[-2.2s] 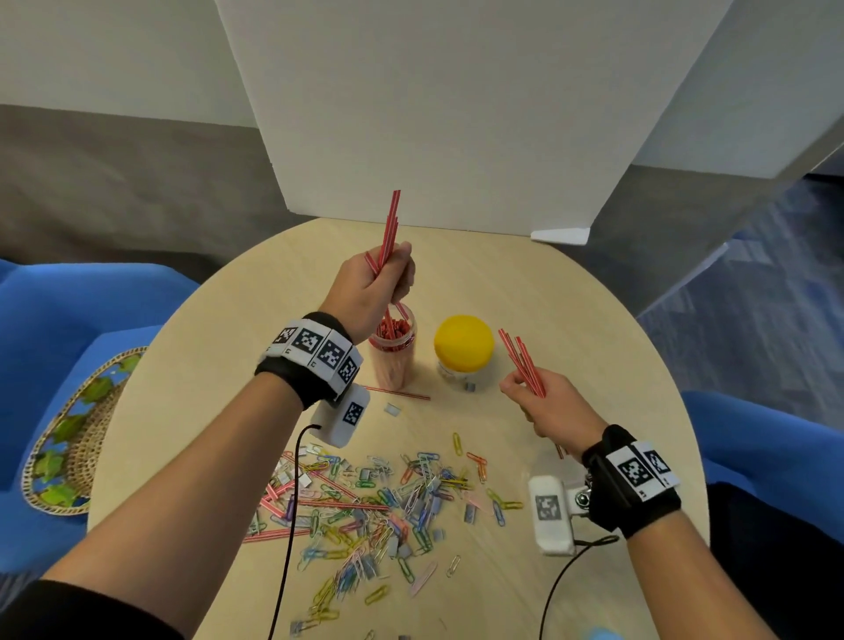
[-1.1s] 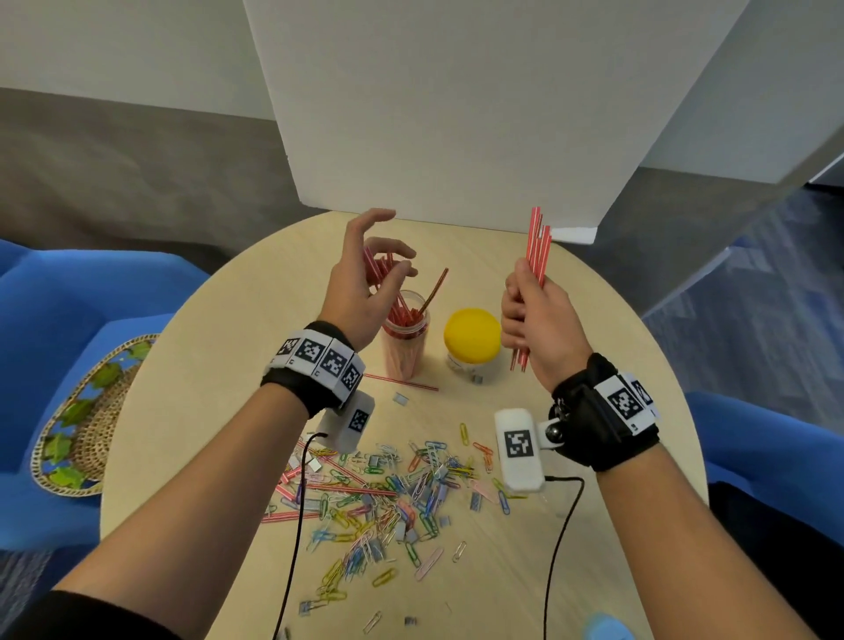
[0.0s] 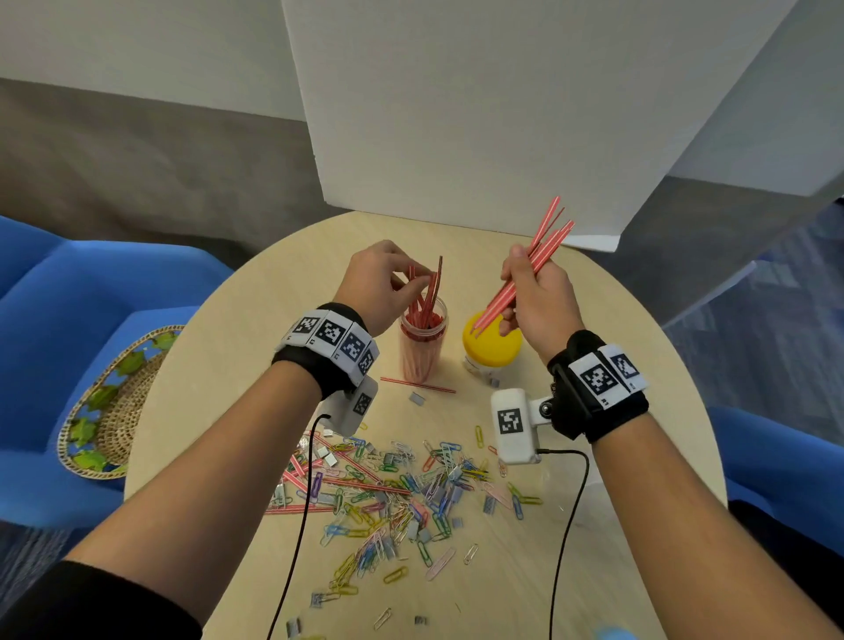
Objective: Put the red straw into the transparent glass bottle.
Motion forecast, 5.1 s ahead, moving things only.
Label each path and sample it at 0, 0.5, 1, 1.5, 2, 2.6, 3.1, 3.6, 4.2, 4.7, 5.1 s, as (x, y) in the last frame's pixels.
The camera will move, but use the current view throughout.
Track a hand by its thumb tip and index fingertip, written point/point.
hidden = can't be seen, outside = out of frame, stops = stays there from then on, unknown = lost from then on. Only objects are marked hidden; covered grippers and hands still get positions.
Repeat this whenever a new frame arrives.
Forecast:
bunch of red straws: (525, 268) (457, 273) (426, 297) (414, 304) (407, 302) (411, 310) hidden hidden hidden hidden hidden
left hand: (427, 272)/(429, 262) (395, 272)/(407, 267) (319, 385)/(287, 361) (321, 384)/(283, 359) (324, 383)/(283, 360) (325, 383)/(281, 357) (326, 382)/(282, 358) (327, 382)/(281, 357) (326, 383)/(281, 361) (325, 381)/(280, 355) (328, 390)/(284, 364)
right hand: (516, 245)/(503, 280) (434, 263)/(435, 278) (406, 281)/(423, 230) (413, 305)/(412, 300) (380, 313)/(383, 264) (408, 298)/(405, 280) (411, 303)/(409, 302) (410, 306)/(405, 308) (413, 302)/(410, 289) (407, 293)/(409, 303) (447, 396)/(444, 393)

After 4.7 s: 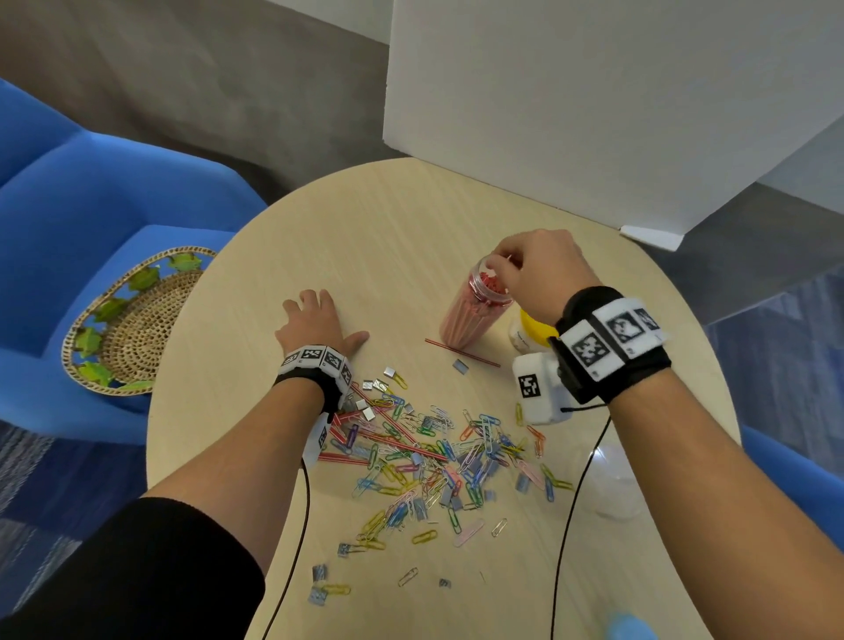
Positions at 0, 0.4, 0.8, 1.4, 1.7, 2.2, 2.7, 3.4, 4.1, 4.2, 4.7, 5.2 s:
single red straw: (462, 352) (459, 352) (470, 361) (465, 379) hidden hidden hidden hidden hidden hidden hidden hidden
bunch of red straws: (340, 459) (340, 459) (340, 459) (340, 459) (340, 459) (340, 459) (321, 462) (312, 443) (308, 394) (317, 403) (348, 402) (399, 338)
bunch of red straws: hidden hidden hidden hidden hidden (343, 392) (337, 398) (336, 396) (428, 372) (444, 383) (502, 398) (524, 366)
left hand: (366, 333)/(321, 297) (369, 342)/(325, 308) (338, 380)/(331, 356) (330, 453)/(331, 396) (324, 424)/(331, 409) (343, 373)/(341, 374) (324, 464)/(327, 445) (326, 441)/(318, 437) (316, 385)/(326, 381) (341, 399)/(337, 388) (342, 411)/(355, 387) (408, 275)/(413, 313)
right hand: (495, 253)/(491, 265) (492, 369)/(486, 365) (477, 378)/(487, 361) (478, 391)/(479, 399) (379, 423)/(393, 420) (404, 413)/(402, 416) (382, 448)/(390, 442) (342, 395)/(343, 382) (408, 376)/(410, 391) (423, 377)/(428, 410) (469, 388)/(494, 421) (502, 354)/(502, 383)

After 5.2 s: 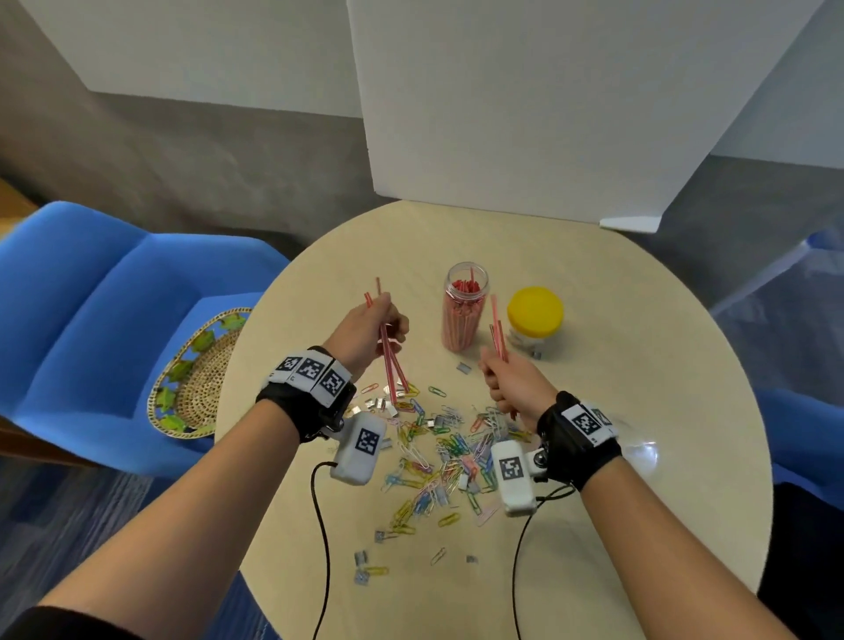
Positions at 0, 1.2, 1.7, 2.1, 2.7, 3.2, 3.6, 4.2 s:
bunch of red straws: (501, 351) (483, 212) (474, 258) (463, 273) (460, 270) (462, 279) (455, 279) (455, 270)
left hand: (389, 292)/(396, 320) (390, 355)/(366, 319) stops
right hand: (483, 345)/(486, 368) (466, 208)/(464, 242) (455, 268)/(464, 267) (472, 262)/(472, 262) (471, 245)/(461, 249) (468, 265)/(461, 267) (458, 260)/(458, 252) (446, 248)/(449, 248)

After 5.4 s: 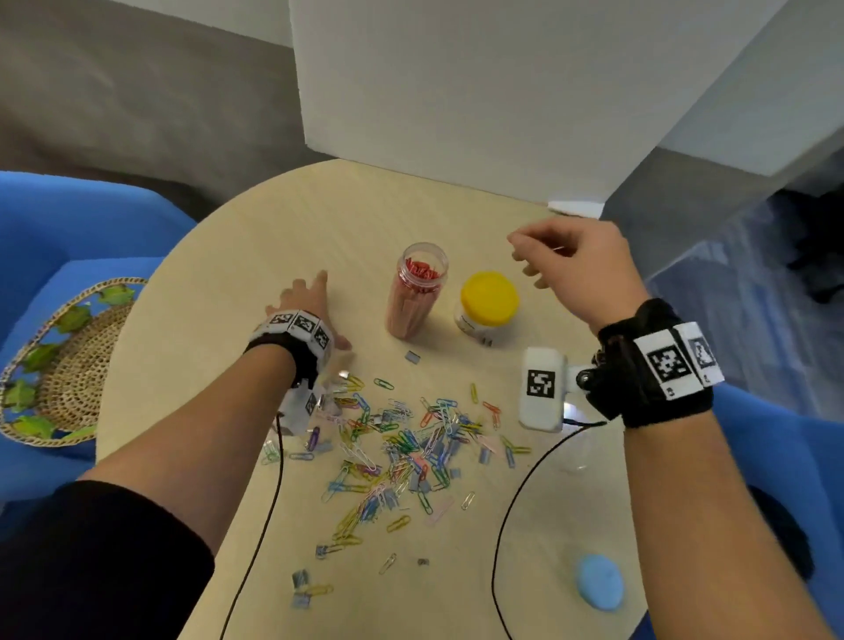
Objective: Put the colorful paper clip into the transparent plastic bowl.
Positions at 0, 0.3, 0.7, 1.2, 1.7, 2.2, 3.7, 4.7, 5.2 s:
transparent glass bottle: (415, 292) (424, 288) (455, 299) (458, 375) (434, 430) (464, 437) (444, 405) (428, 310) (426, 302)
blue bottle lid: (600, 582) (607, 543) (615, 495) (625, 437) (568, 482) (563, 456) (543, 426) (445, 277) (436, 270)
left hand: (355, 347)/(322, 277) (458, 308)/(423, 260) (486, 323)/(456, 273) (491, 405)/(481, 336) (466, 476)/(458, 403) (499, 483)/(484, 419) (481, 455)/(447, 375) (453, 316)/(413, 283) (449, 319)/(409, 278)
right hand: (517, 235)/(509, 238) (550, 487)/(580, 478) (593, 557)/(605, 539) (583, 453)/(572, 408) (526, 478)/(488, 405) (540, 382)/(528, 384) (517, 423)/(494, 356) (433, 291)/(438, 242) (515, 314)/(516, 306)

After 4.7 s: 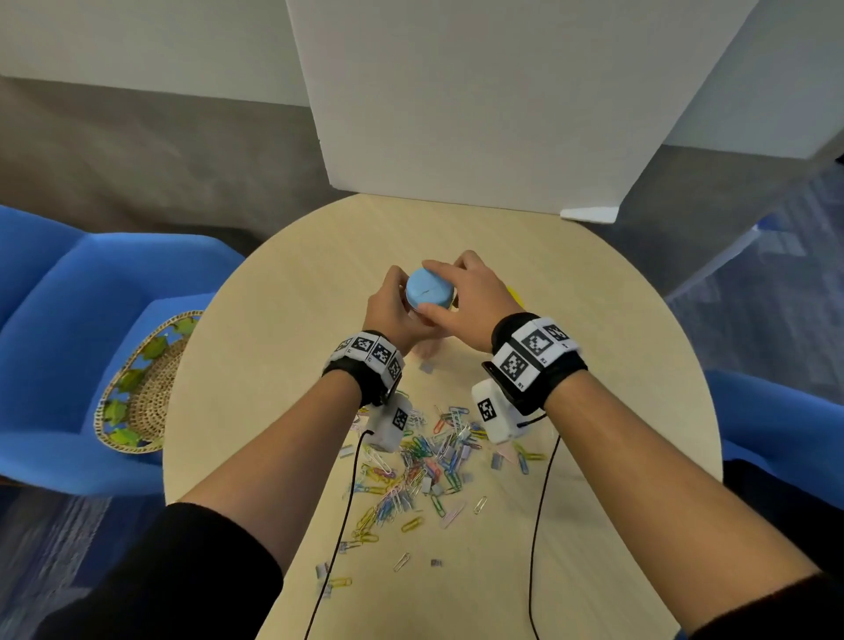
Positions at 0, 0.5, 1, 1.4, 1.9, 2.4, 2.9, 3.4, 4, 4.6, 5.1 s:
transparent plastic bowl: hidden hidden (564, 429) (416, 424) (291, 445) (297, 373) (337, 372) stops
pile of colorful paper clips: (425, 465) (425, 465) (425, 465) (425, 465) (425, 465) (396, 460) (404, 466) (406, 467) (406, 472) (388, 478) (382, 467)
pinch of colorful paper clips: hidden hidden hidden hidden hidden hidden hidden hidden (375, 457) (316, 361) (330, 363)
pinch of colorful paper clips: hidden hidden hidden hidden hidden hidden hidden hidden (441, 440) (433, 430) (419, 414)
left hand: (449, 325)/(411, 297) (448, 327)/(409, 293) (432, 383)/(416, 380) (374, 397)/(403, 417) (251, 439)/(259, 436) (259, 360)/(258, 352) (294, 362)/(295, 358) (361, 462)/(334, 437) (377, 451)/(375, 443) (320, 354)/(322, 352) (333, 366)/(335, 357)
right hand: (422, 302)/(428, 258) (511, 320)/(514, 312) (541, 459)/(557, 400) (393, 473)/(409, 374) (403, 461)/(415, 397) (330, 431)/(326, 387) (410, 388)/(413, 361) (440, 418)/(442, 386) (435, 455)/(432, 431) (427, 436)/(422, 432) (407, 421)/(403, 403)

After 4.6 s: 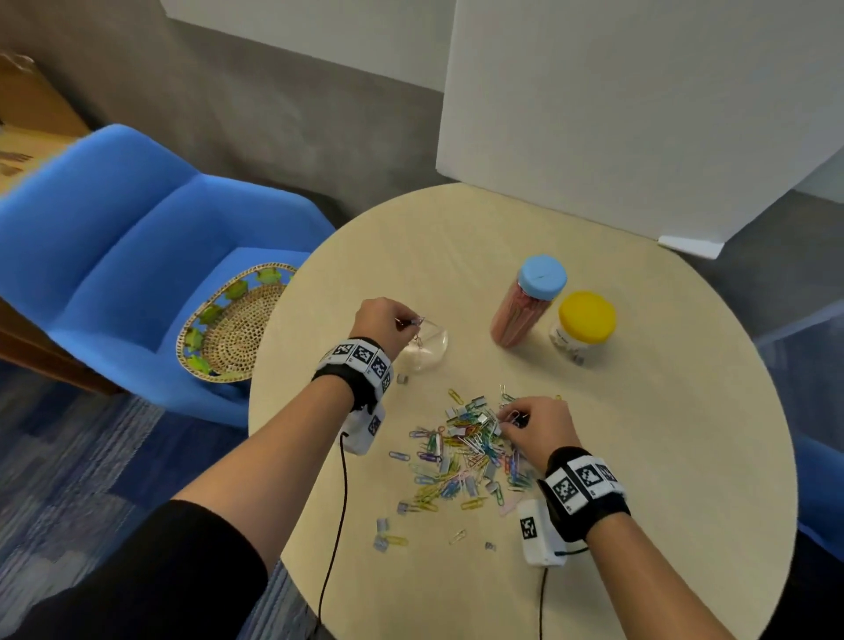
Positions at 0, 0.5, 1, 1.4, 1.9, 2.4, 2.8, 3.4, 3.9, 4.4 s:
pile of colorful paper clips: (464, 451) (466, 440) (460, 445) (460, 445) (485, 455) (479, 456) (466, 457) (456, 446) (456, 446) (445, 455)
pinch of colorful paper clips: (508, 418) (496, 400) (459, 322) (419, 335) (422, 344) hidden hidden hidden hidden hidden
pinch of colorful paper clips: hidden hidden hidden hidden hidden (463, 425) (429, 338) (423, 337) hidden hidden
pinch of colorful paper clips: hidden hidden hidden hidden hidden (493, 436) (499, 436) (472, 378) (420, 334) (419, 342)
left hand: (418, 321)/(417, 320) (422, 336)/(425, 329) (405, 375)/(402, 372) (426, 453)/(415, 396) (474, 460)/(485, 412) (465, 422)/(468, 413) (432, 338)/(430, 330) (415, 313)/(412, 312) (372, 362)/(346, 336) (368, 357)/(345, 337)
right hand: (503, 423)/(498, 417) (486, 404)/(484, 386) (450, 328)/(447, 317) (424, 339)/(415, 323) (523, 438)/(501, 398) (483, 458)/(487, 412) (500, 432)/(494, 433) (466, 368)/(467, 362) (424, 324)/(420, 317) (439, 440)/(422, 422)

